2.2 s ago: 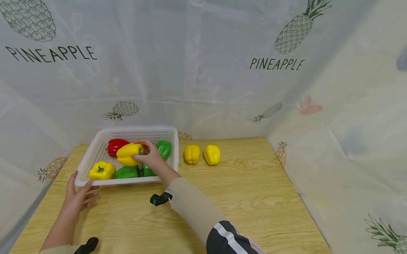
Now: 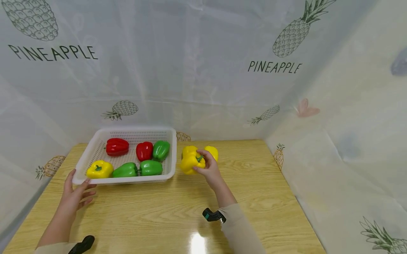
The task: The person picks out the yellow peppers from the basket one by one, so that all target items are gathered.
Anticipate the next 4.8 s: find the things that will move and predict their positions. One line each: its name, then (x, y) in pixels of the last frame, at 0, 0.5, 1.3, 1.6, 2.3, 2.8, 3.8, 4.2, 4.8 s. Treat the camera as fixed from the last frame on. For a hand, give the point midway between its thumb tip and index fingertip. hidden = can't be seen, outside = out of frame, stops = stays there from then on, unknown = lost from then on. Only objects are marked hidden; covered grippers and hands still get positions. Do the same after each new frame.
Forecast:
yellow bell pepper: (192, 163) (201, 171) (218, 172) (223, 170) (225, 167) (227, 161) (228, 155) stops
right hand: (195, 160) (204, 169) (223, 169) (226, 167) (229, 161) (232, 155) (228, 155) stops

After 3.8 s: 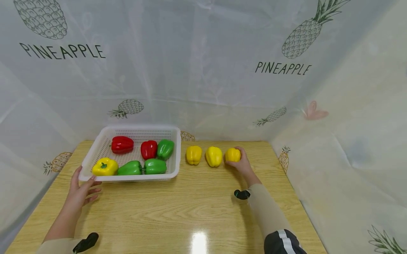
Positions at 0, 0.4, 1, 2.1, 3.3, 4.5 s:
right hand: (232, 156) (232, 156) (232, 156) (232, 150) (186, 152) (142, 159)

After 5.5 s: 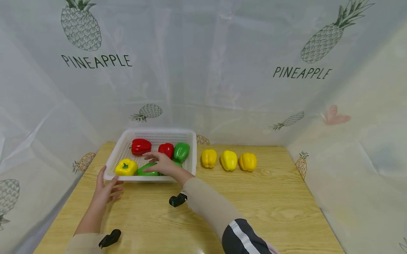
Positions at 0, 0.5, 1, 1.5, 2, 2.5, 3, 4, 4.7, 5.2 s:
yellow bell pepper: (126, 168) (126, 168) (126, 168) (127, 167) (128, 167) (131, 167) (133, 165) (148, 157) (168, 155) (183, 155)
right hand: (140, 165) (133, 165) (124, 167) (123, 166) (124, 165) (129, 166) (133, 161) (150, 152) (171, 151) (187, 152)

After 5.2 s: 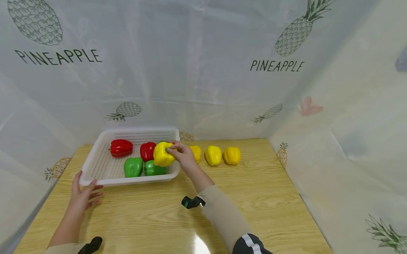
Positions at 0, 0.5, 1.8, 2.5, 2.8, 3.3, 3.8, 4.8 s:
yellow bell pepper: (164, 154) (178, 158) (211, 164) (221, 169) (226, 168) (236, 165) (243, 162) (249, 157)
right hand: (168, 150) (185, 152) (222, 159) (231, 166) (233, 167) (238, 167) (245, 163) (255, 157)

